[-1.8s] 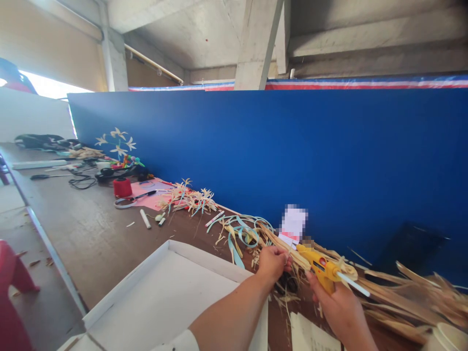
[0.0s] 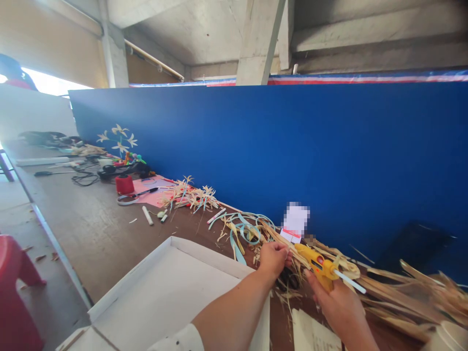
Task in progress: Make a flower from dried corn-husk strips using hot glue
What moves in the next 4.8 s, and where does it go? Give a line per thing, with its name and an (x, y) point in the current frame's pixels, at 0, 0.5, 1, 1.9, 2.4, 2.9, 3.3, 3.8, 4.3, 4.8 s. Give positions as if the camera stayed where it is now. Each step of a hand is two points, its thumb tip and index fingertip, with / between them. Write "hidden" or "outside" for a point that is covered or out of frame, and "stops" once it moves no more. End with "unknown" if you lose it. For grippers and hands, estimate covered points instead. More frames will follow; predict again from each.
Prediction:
yellow hot glue gun: (319, 264) (318, 264) (324, 264) outside outside stops
thin corn-husk flower piece: (287, 249) (286, 248) (286, 249) (293, 257) (293, 258) (296, 258) (299, 258) (312, 273) (312, 277) (312, 281)
left hand: (288, 250)/(291, 252) (288, 247)/(292, 251) (288, 249)/(291, 252) (297, 256)/(299, 260) (298, 258)/(300, 262) (300, 258)/(301, 263) (301, 256)/(301, 262) (309, 271)/(308, 275) (308, 276)/(309, 280) (305, 277)/(307, 281)
right hand: (309, 271)/(313, 282) (310, 271)/(313, 279) (312, 269)/(314, 280) outside outside unknown

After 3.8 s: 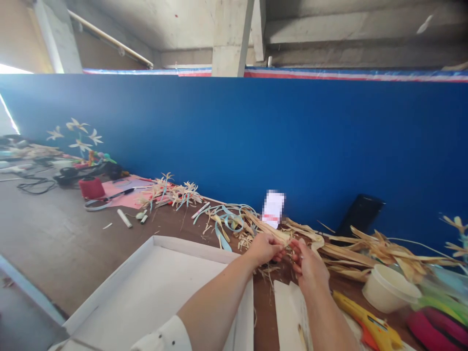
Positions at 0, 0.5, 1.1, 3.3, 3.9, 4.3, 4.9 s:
right hand: (298, 238)/(292, 239) (296, 239)/(293, 242) (293, 241)/(293, 244) (297, 242)/(298, 247) stops

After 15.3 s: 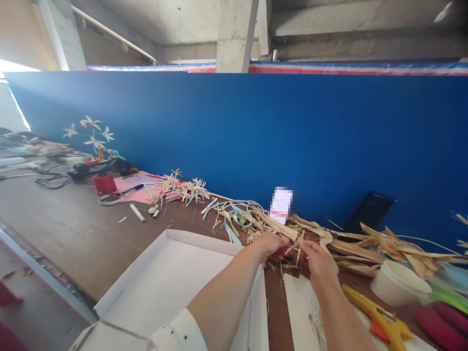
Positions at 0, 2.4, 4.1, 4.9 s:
left hand: (291, 241)/(291, 247) (289, 250)/(289, 250) (290, 257)/(293, 254) (293, 250)/(292, 254)

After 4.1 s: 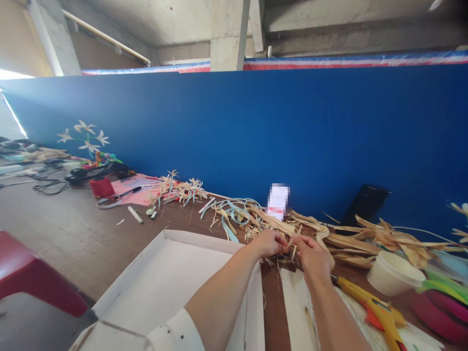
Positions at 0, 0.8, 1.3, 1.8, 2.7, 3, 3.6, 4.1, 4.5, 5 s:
left hand: (286, 252)/(289, 249) (289, 245)/(288, 248) (288, 249)/(289, 245) (289, 244)/(285, 243) (288, 246)/(284, 246) (286, 248)/(283, 249) (291, 247)/(286, 239) (283, 240)/(282, 241) (282, 241)/(283, 242) (286, 245)/(286, 248)

